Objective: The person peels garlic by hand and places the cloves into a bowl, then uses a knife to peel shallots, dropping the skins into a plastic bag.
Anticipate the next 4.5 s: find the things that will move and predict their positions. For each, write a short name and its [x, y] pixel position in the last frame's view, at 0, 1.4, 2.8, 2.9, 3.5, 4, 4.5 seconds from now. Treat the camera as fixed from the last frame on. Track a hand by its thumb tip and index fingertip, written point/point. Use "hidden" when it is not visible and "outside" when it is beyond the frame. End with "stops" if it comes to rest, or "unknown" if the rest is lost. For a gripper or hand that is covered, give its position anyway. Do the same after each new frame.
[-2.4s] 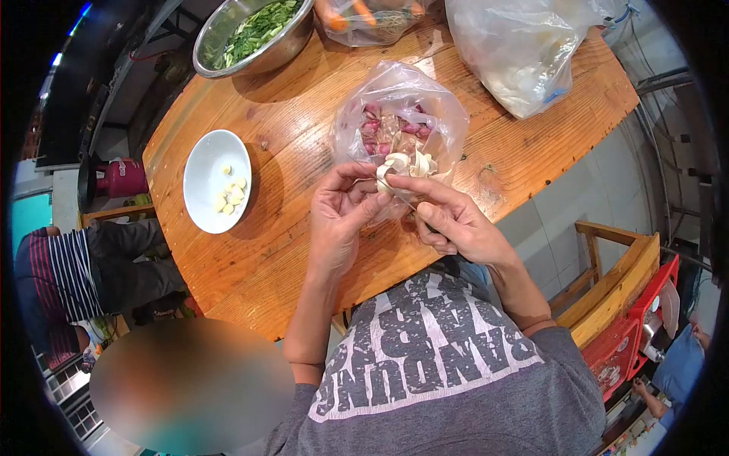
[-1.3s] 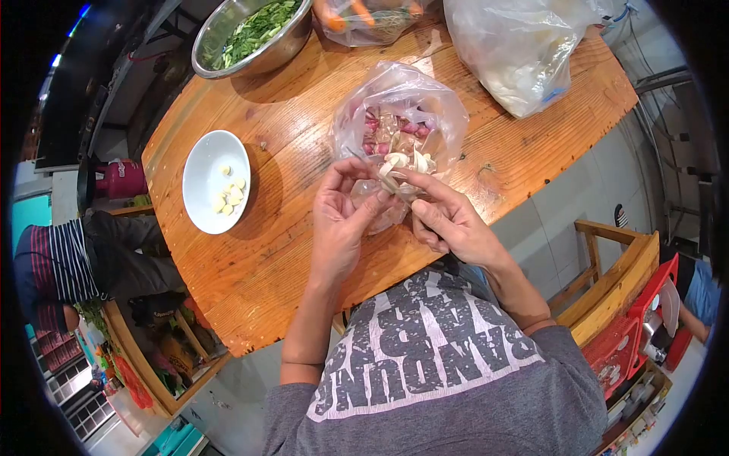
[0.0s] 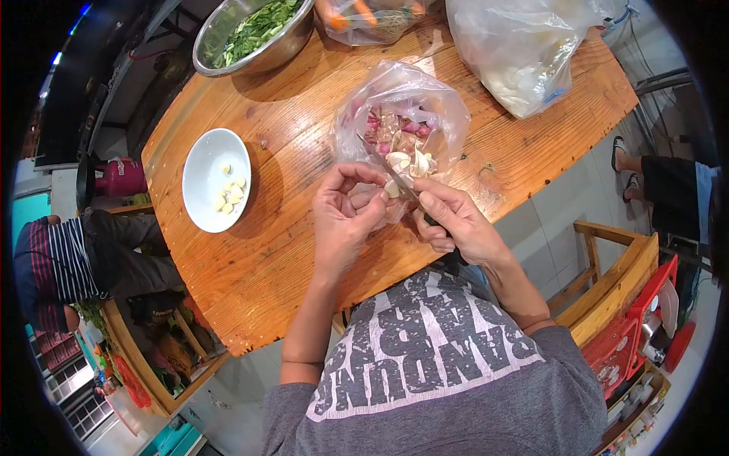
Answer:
black-handled kitchen knife: [402, 186] [416, 203] [431, 187] [435, 193] [431, 192] [446, 193] hidden
garlic clove: [392, 189] [393, 207] [373, 191] [353, 195] [219, 198] hidden hidden
left hand: [384, 194]/[374, 175] [385, 210]/[376, 194] [371, 195]/[368, 165] [347, 199]/[342, 172] [219, 204]/[218, 188] [313, 180]/[333, 160] [396, 180]/[398, 163]
right hand: [426, 198]/[398, 181] [434, 199]/[399, 198] [443, 201]/[433, 165] [426, 211]/[437, 157] [449, 208]/[447, 185] [448, 207]/[440, 179] [444, 171]/[423, 119]

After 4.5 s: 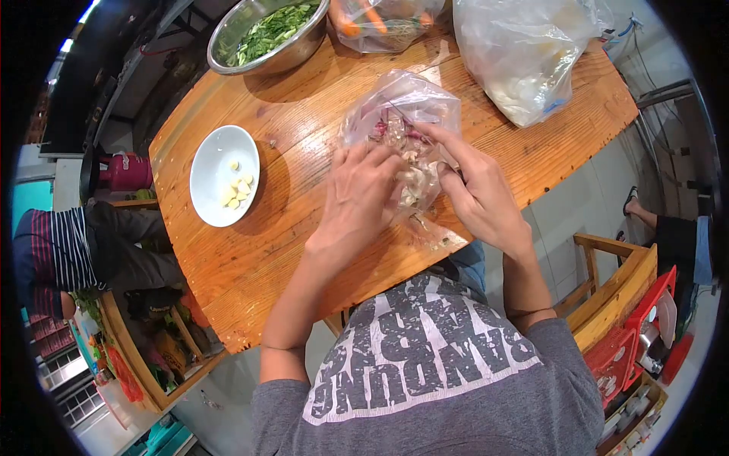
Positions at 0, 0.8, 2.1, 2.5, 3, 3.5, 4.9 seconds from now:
black-handled kitchen knife: hidden hidden [432, 120] [451, 110] [456, 128] [461, 147] [410, 161]
clear plastic bag of shallots and garlic: [402, 137] [390, 135] [414, 117] [417, 118] [417, 125] [419, 125] [387, 141]
left hand: [400, 181]/[403, 165] [344, 131]/[351, 110] [409, 123]/[396, 99] [412, 111]/[407, 97] [417, 125]/[411, 111] [395, 104]/[395, 91] [354, 161]/[348, 158]
right hand: [447, 173]/[428, 123] [439, 156]/[429, 99] [446, 137]/[441, 102] [454, 133]/[459, 87] [454, 142]/[470, 88] [448, 149]/[464, 90] [423, 176]/[424, 120]

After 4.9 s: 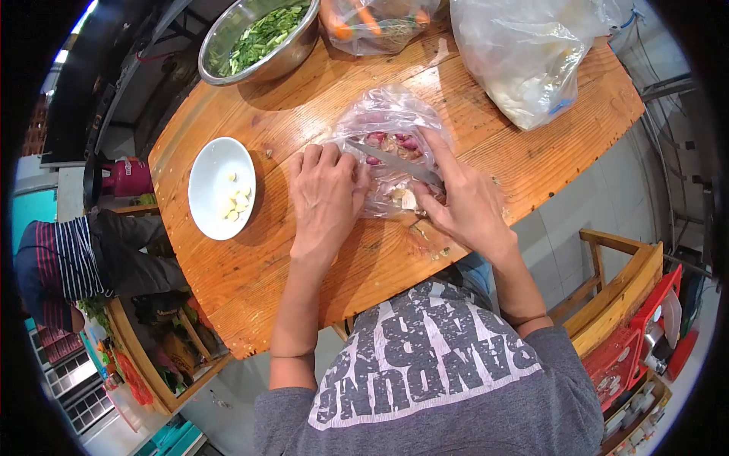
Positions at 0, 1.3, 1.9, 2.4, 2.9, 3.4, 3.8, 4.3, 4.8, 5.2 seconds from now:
black-handled kitchen knife: [415, 171] [455, 190] [486, 194] [460, 206] [452, 176] [463, 174] [459, 179] [411, 204] [403, 210] [402, 210]
small purple shallot: hidden hidden hidden hidden hidden hidden [380, 176] [391, 187] [387, 195] [391, 199]
left hand: [358, 170]/[351, 168] [371, 164]/[366, 155] [367, 172]/[362, 160] [379, 171]/[372, 152] [384, 173]/[374, 154] [379, 178]/[380, 160] [373, 186]/[383, 166] [393, 198]/[399, 174] [382, 204]/[380, 185] [386, 205]/[385, 193]
right hand: [429, 186]/[429, 129] [437, 187]/[439, 148] [460, 200]/[451, 168] [428, 230]/[416, 183] [439, 191]/[440, 149] [445, 183]/[448, 150] [457, 190]/[445, 160] [419, 218]/[413, 185] [408, 224]/[400, 189] [411, 223]/[404, 196]

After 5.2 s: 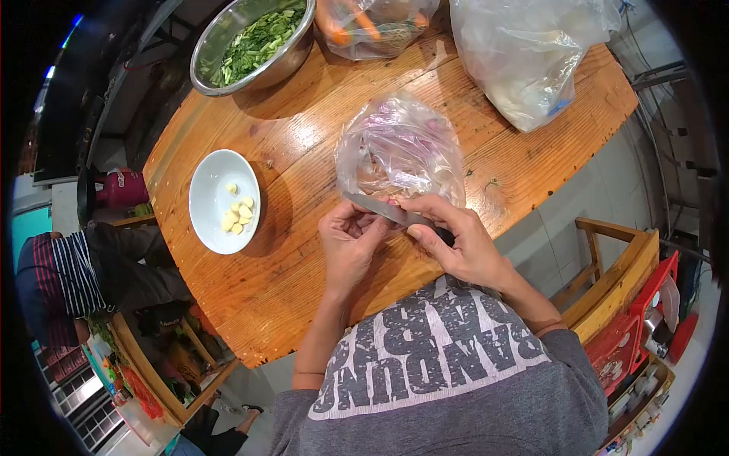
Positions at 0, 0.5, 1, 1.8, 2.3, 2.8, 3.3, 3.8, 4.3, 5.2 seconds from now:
black-handled kitchen knife: [406, 219] [406, 220] [404, 214] [420, 203] [435, 210] [392, 219] [395, 217] [395, 214] [401, 204] [407, 209]
small purple shallot: [393, 207] [400, 217] [403, 219] [400, 215] [377, 203] [386, 206] [394, 219] [397, 220] [399, 218] [386, 205]
left hand: [389, 214]/[387, 202] [394, 218]/[392, 211] [401, 222]/[397, 216] [402, 219]/[396, 211] [377, 209]/[369, 200] [382, 216]/[376, 199] [388, 220]/[386, 211] [392, 222]/[388, 214] [397, 223]/[393, 212] [386, 216]/[379, 191]
right hand: [414, 231]/[407, 205] [416, 231]/[411, 217] [412, 225]/[415, 218] [436, 195]/[420, 210] [468, 205]/[415, 196] [407, 232]/[395, 197] [411, 229]/[404, 212] [411, 225]/[406, 215] [424, 211]/[420, 224] [419, 209]/[402, 192]

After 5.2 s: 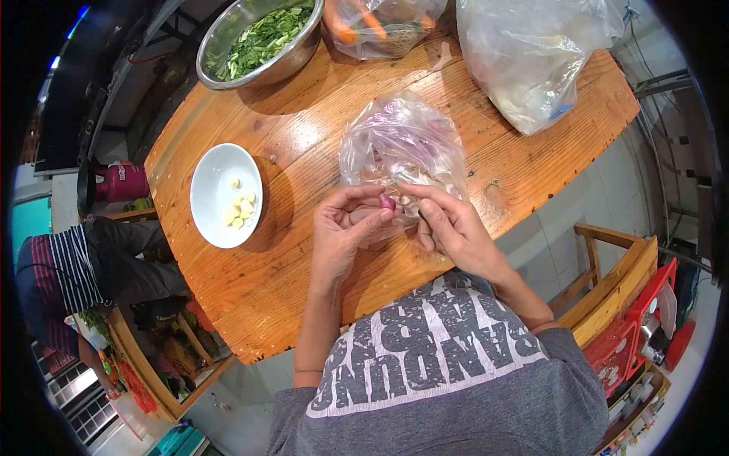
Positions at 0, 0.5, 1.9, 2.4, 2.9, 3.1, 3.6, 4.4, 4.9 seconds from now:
black-handled kitchen knife: [408, 207] [393, 220] [399, 205] [405, 215] [397, 217] [398, 212] [405, 204] stops
left hand: [387, 214]/[380, 189] [376, 211]/[374, 193] [382, 213]/[375, 194] [380, 210]/[372, 193] [378, 210]/[368, 198] [380, 212]/[369, 201] [382, 211]/[374, 194] [386, 212]/[382, 188] [386, 214]/[378, 188]
right hand: [420, 207]/[403, 191] [409, 233]/[396, 203] [421, 214]/[395, 197] [420, 219]/[397, 194] [415, 229]/[396, 204] [415, 225]/[397, 202] [425, 213]/[399, 197] [425, 213]/[398, 197] [426, 216]/[406, 195]

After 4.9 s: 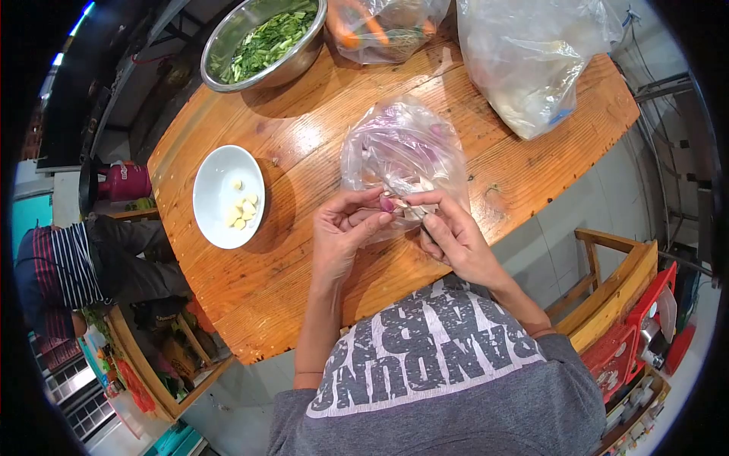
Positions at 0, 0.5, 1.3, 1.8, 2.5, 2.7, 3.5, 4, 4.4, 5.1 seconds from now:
black-handled kitchen knife: [410, 209] [406, 218] [400, 221] [401, 220] [398, 220] [400, 217] [400, 225] [403, 221] [409, 216] [422, 208]
small purple shallot: [387, 205] [388, 208] [384, 203] [386, 205] [383, 203] [386, 206] [393, 213] [399, 219] [395, 214] [388, 214]
left hand: [386, 218]/[378, 191] [386, 222]/[379, 197] [383, 219]/[376, 189] [383, 216]/[377, 191] [381, 215]/[375, 190] [385, 217]/[382, 191] [389, 222]/[386, 207] [392, 225]/[392, 215] [396, 225]/[392, 205] [387, 222]/[384, 200]
right hand: [425, 219]/[405, 199] [426, 227]/[401, 207] [419, 232]/[398, 208] [418, 230]/[396, 207] [416, 233]/[396, 207] [417, 232]/[398, 208] [420, 241]/[402, 214] [426, 233]/[411, 223] [430, 217]/[411, 217] [439, 211]/[419, 209]

